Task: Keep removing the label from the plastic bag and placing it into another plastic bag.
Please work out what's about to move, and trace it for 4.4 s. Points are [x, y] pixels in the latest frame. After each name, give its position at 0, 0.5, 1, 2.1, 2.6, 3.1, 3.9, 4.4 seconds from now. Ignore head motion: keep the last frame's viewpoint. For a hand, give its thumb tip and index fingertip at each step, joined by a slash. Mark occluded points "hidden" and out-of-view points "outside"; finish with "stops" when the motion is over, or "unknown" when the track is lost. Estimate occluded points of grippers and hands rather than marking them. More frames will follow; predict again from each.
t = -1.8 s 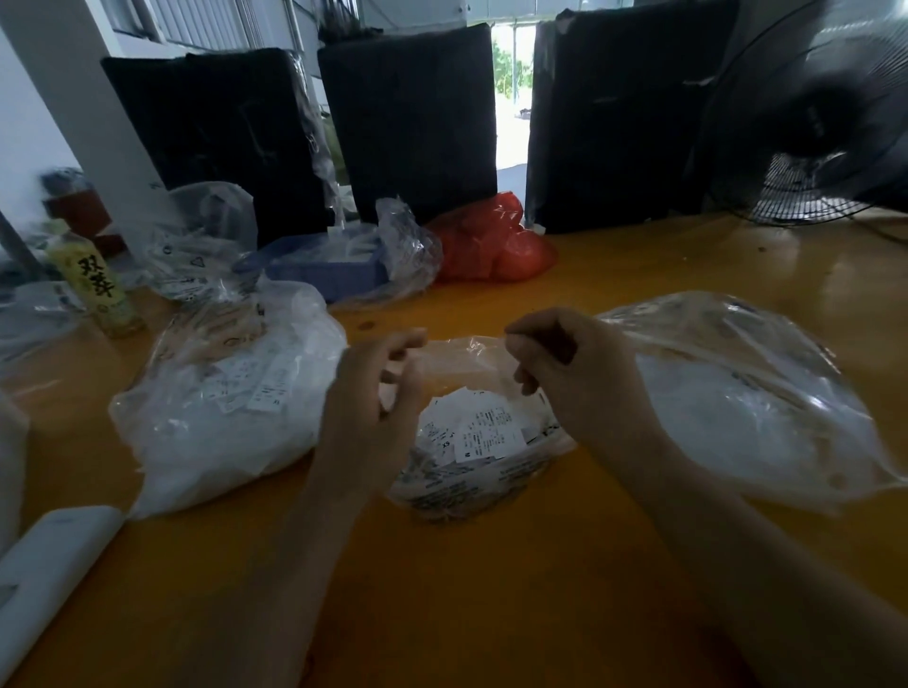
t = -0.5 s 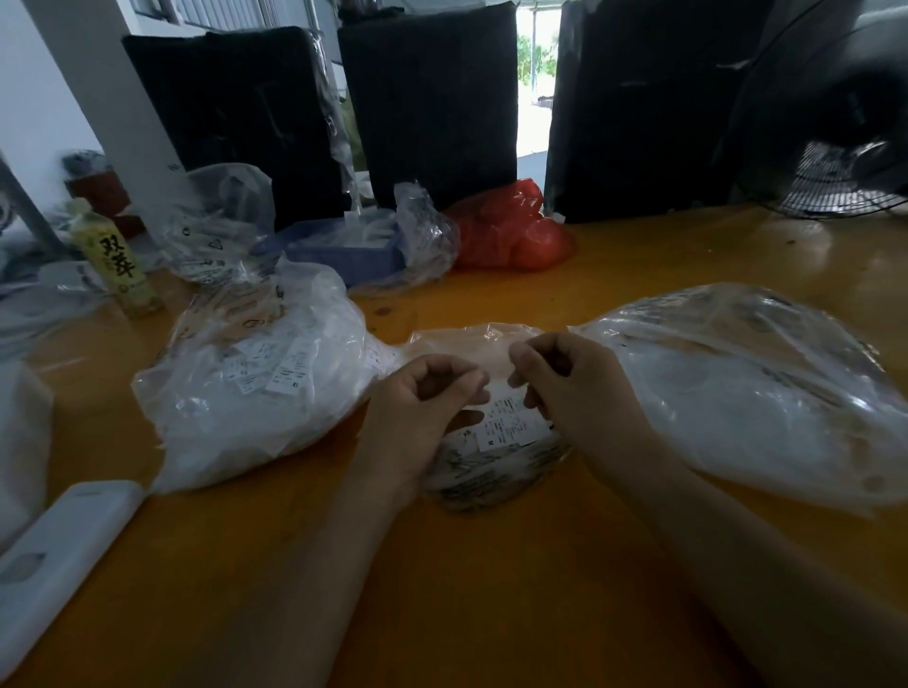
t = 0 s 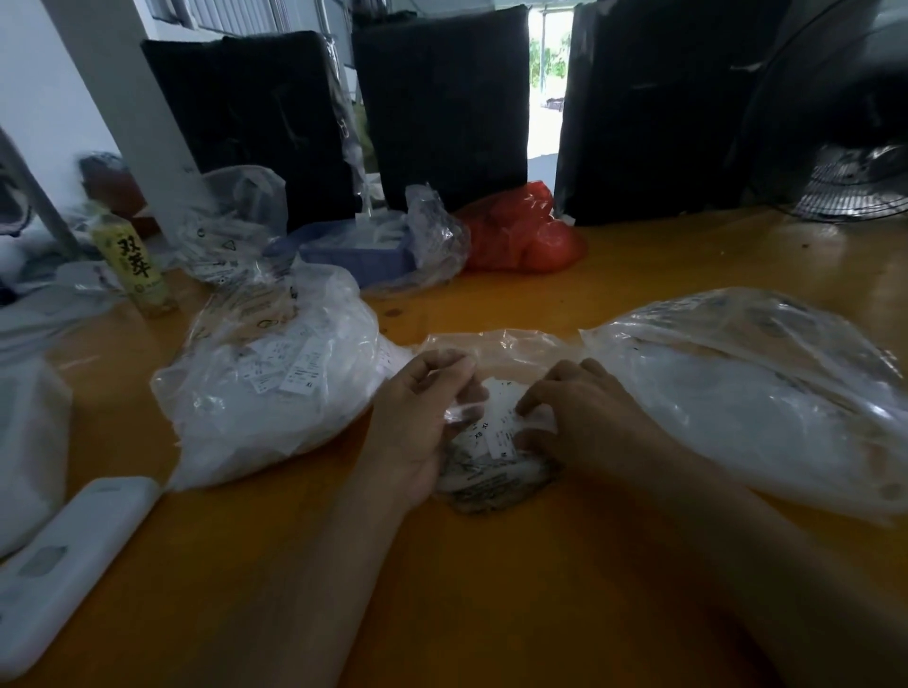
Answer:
small white printed label: hidden hidden hidden [513, 355] [522, 342] [510, 365] [504, 378] [489, 391]
small clear plastic pouch: [465, 396] [484, 385] [491, 378] [487, 381] [493, 376] [488, 380] [496, 385] [488, 392]
left hand: [474, 362]/[474, 363] [482, 372]/[478, 365] [478, 370]/[484, 361] [485, 373]/[488, 359] [483, 380]/[488, 362] [484, 371]/[489, 356] stops
right hand: [514, 431]/[513, 400] [509, 434]/[527, 407] [537, 372]/[552, 375] [548, 341]/[546, 336] [555, 331]/[555, 326] [539, 350]/[537, 345] [528, 354]/[533, 344] [498, 387]/[506, 363]

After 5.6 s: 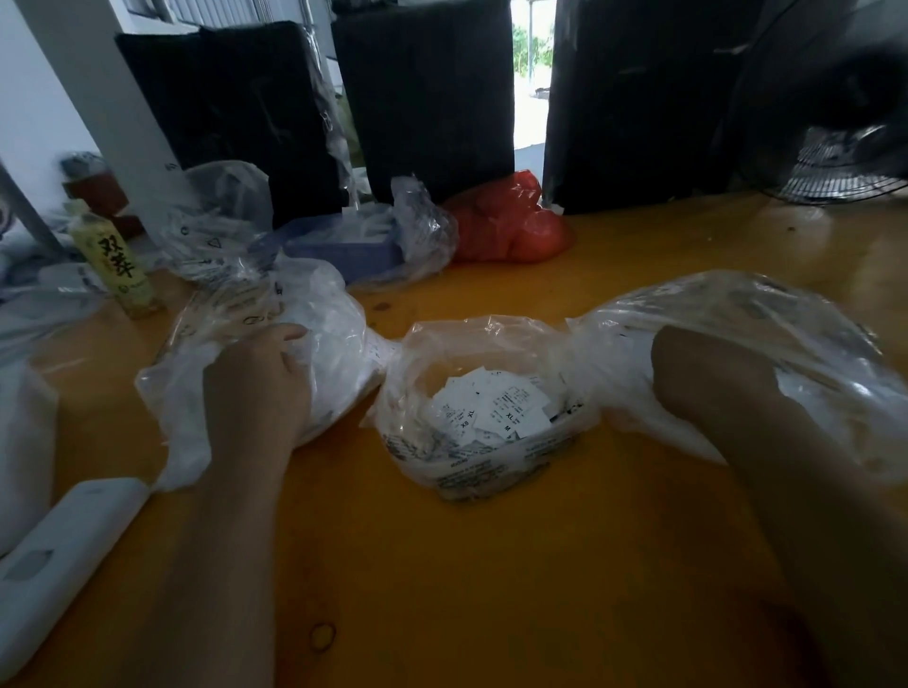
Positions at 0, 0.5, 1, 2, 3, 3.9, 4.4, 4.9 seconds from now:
small clear plastic pouch: hidden [585, 337] [508, 362] [479, 369] [464, 376] [471, 371] stops
left hand: [277, 347]/[295, 322] [389, 334]/[417, 323] [500, 357]/[509, 361] [452, 346]/[468, 343] [464, 372]/[458, 361] [459, 358]/[466, 355] [465, 363]/[473, 357] [466, 362]/[472, 355]
right hand: [676, 369]/[669, 375] [602, 307]/[615, 346] [528, 329]/[504, 342] [510, 353]/[506, 352] [508, 410]/[517, 382] [527, 339]/[531, 328] [520, 345]/[516, 340] [522, 336]/[520, 332]

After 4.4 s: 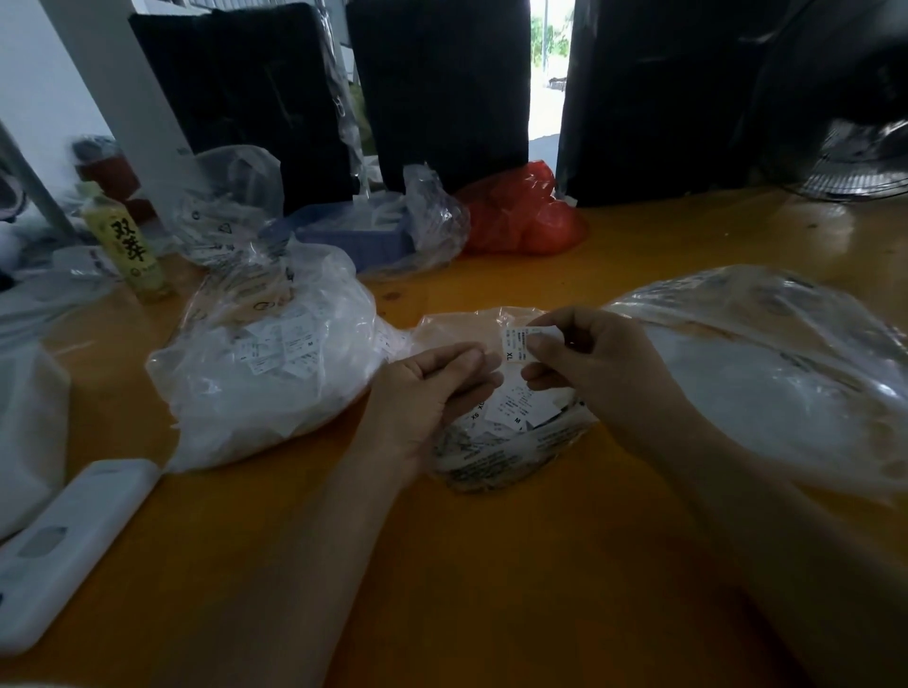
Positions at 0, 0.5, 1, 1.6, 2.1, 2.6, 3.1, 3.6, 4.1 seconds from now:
small white printed label: [531, 342] [533, 336] [513, 367] [492, 379] [486, 391] [459, 314] hidden hidden hidden
small clear plastic pouch: [487, 362] [487, 361] [488, 370] [488, 381] [485, 390] [460, 312] hidden hidden hidden
left hand: [477, 354]/[485, 348] [478, 352]/[484, 346] [485, 355]/[487, 349] [493, 355]/[491, 351] [494, 352]/[498, 347] [428, 323]/[424, 300] [277, 338]/[291, 327] [281, 313]/[303, 285] [502, 339]/[497, 335]
right hand: [534, 336]/[529, 331] [536, 327]/[534, 324] [526, 357]/[513, 349] [510, 362]/[515, 353] [498, 374]/[502, 367] [562, 317]/[560, 316] [691, 367]/[692, 371] [666, 333]/[677, 353] [530, 333]/[527, 361]

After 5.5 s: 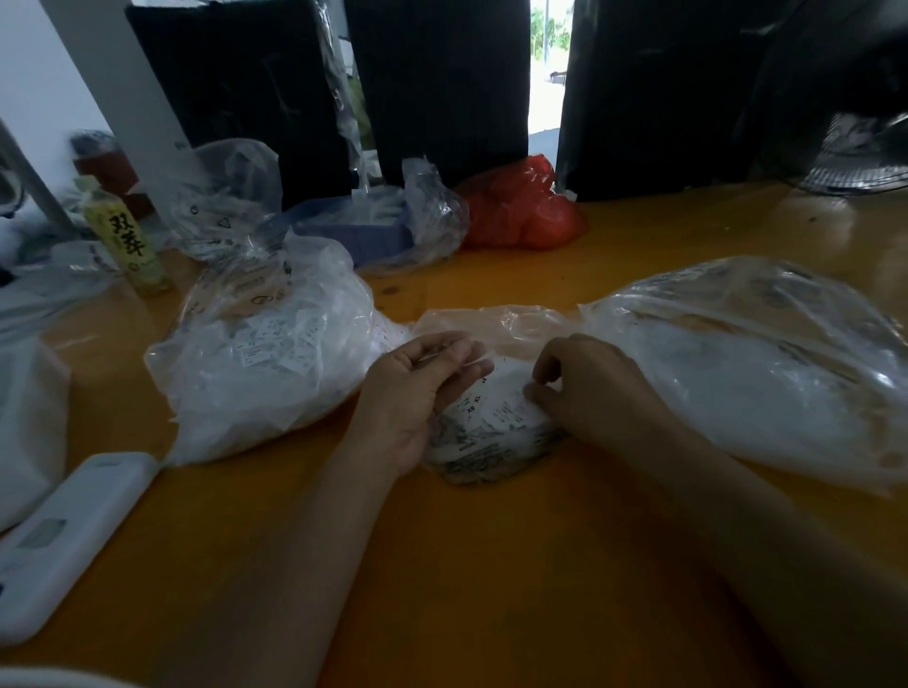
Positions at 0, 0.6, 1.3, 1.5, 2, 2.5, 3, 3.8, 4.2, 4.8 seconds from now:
small white printed label: hidden [527, 316] [504, 338] [508, 337] [505, 342] [505, 343] [508, 345] [489, 356] [479, 367] [491, 336]
small clear plastic pouch: [471, 356] [468, 351] [466, 348] [463, 345] [462, 347] [462, 350] [464, 352] [482, 358] [478, 367] [492, 336]
left hand: [466, 345]/[468, 338] [458, 342]/[466, 338] [461, 336]/[465, 336] [455, 332]/[457, 335] [454, 332]/[455, 330] [454, 331]/[456, 332] [460, 333]/[459, 332] [480, 344]/[479, 337] [483, 343]/[482, 333] [472, 342]/[470, 318]
right hand: [524, 384]/[532, 376] [554, 309]/[558, 302] [533, 332]/[533, 326] [534, 331]/[536, 326] [530, 336]/[533, 329] [529, 338]/[532, 332] [533, 333]/[533, 329] [519, 339]/[523, 338] [500, 348]/[502, 349] [532, 324]/[532, 317]

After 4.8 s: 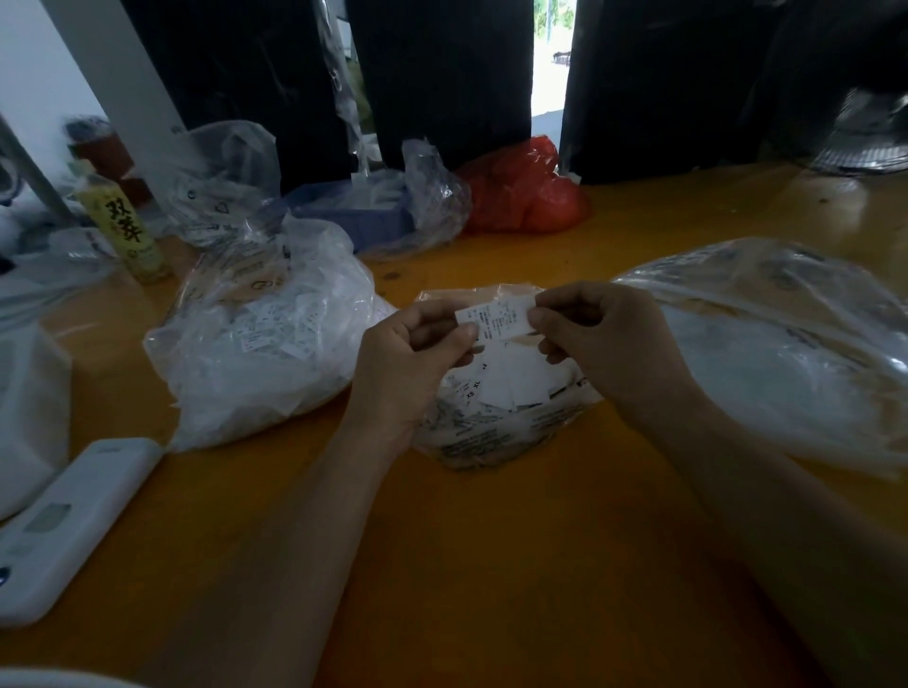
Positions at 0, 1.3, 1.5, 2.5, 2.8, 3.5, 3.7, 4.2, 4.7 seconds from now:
small clear plastic pouch: hidden hidden hidden hidden hidden hidden [577, 293] [485, 339] [447, 313]
left hand: [474, 326]/[472, 301] [282, 315]/[284, 259] [281, 312]/[287, 264] [435, 321]/[463, 308] [457, 336]/[486, 334] [467, 337]/[504, 334] [518, 327]/[518, 308] [483, 331]/[489, 329] [448, 323]/[449, 315]

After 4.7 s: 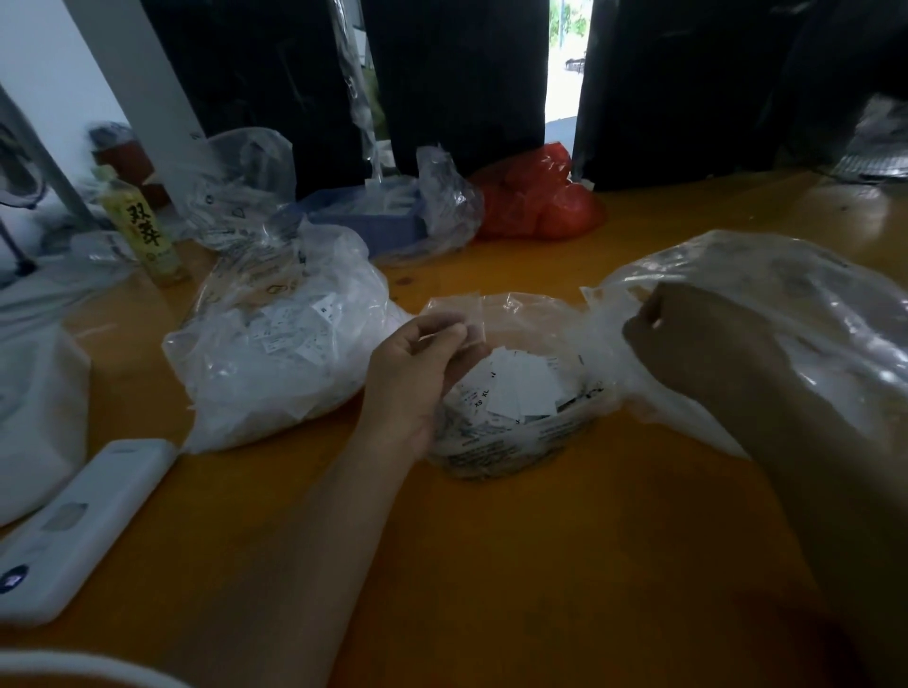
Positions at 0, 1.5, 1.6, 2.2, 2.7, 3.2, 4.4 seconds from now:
small white printed label: hidden [540, 349] [537, 319] [577, 312] [568, 305] [561, 313] [498, 359]
small clear plastic pouch: [461, 319] [473, 330] [475, 331] [478, 334] [486, 337] [492, 336] [494, 360]
left hand: [461, 330]/[462, 322] [467, 324]/[462, 318] [465, 327]/[460, 321] [476, 329]/[471, 321] [482, 331]/[487, 325] [486, 330]/[492, 324] [501, 330]/[502, 326]
right hand: [641, 316]/[653, 343] [554, 320]/[547, 324] [569, 299]/[569, 304] [574, 298]/[571, 311] [563, 302]/[551, 305] [558, 307]/[560, 301] [524, 329]/[521, 334]

